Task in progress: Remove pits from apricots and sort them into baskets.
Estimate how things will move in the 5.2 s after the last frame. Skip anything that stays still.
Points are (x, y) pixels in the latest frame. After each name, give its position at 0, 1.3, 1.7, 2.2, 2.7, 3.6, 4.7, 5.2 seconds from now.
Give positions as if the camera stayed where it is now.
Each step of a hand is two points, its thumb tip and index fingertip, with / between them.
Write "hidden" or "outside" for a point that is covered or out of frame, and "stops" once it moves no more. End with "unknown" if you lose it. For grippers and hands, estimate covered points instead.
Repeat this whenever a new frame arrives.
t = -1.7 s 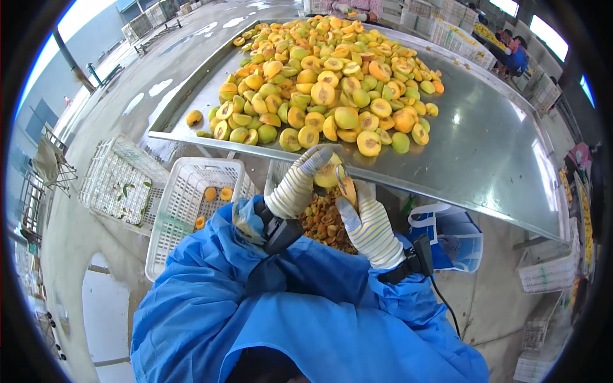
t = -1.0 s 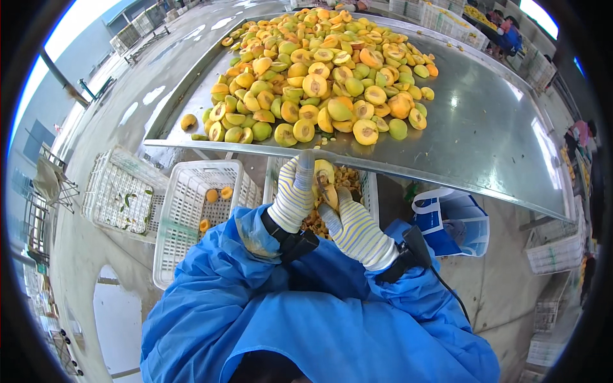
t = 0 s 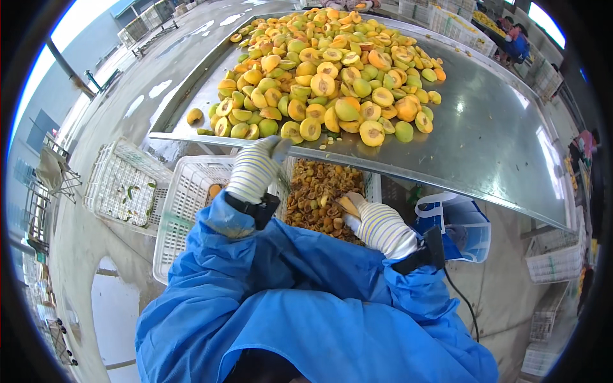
wooden-handled pitting knife: (347, 205) (351, 185) (346, 189) (348, 189) (340, 200) (324, 201) (353, 198) (350, 202)
yellow-orange apricot half: (347, 108) (327, 168) (333, 173) (336, 171) (331, 183) (334, 168) (257, 153) hidden
left hand: (287, 143)/(282, 144) (321, 148)/(333, 142) (326, 149)/(340, 152) (333, 144)/(340, 147) (339, 142)/(355, 171) (328, 133)/(348, 144) (259, 158)/(260, 140) (329, 127)/(320, 109)
right hand: (345, 219)/(347, 206) (344, 199)/(353, 181) (343, 201)/(354, 192) (339, 205)/(345, 192) (339, 210)/(333, 203) (336, 200)/(324, 219) (362, 216)/(352, 189) (352, 215)/(355, 195)

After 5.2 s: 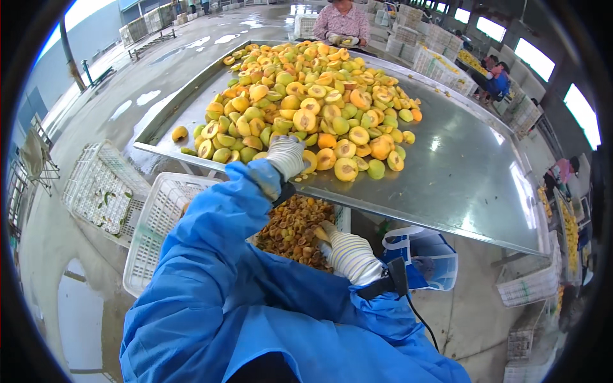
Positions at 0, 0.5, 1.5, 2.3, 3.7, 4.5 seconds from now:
wooden-handled pitting knife: (322, 234) (347, 212) (325, 214) (316, 224) (315, 224) (309, 224)
large yellow apricot half: (306, 161) (321, 167) (305, 205) (303, 209) (313, 210) (310, 214)
left hand: (308, 161)/(302, 143) (323, 164)/(323, 156) (288, 176)/(316, 182) (292, 172)/(321, 191) (322, 191)/(324, 194) (318, 184)/(324, 194)
right hand: (323, 246)/(327, 227) (333, 222)/(347, 201) (321, 225)/(330, 219) (312, 231)/(310, 235) (309, 225)/(307, 240) (312, 223)/(305, 242)

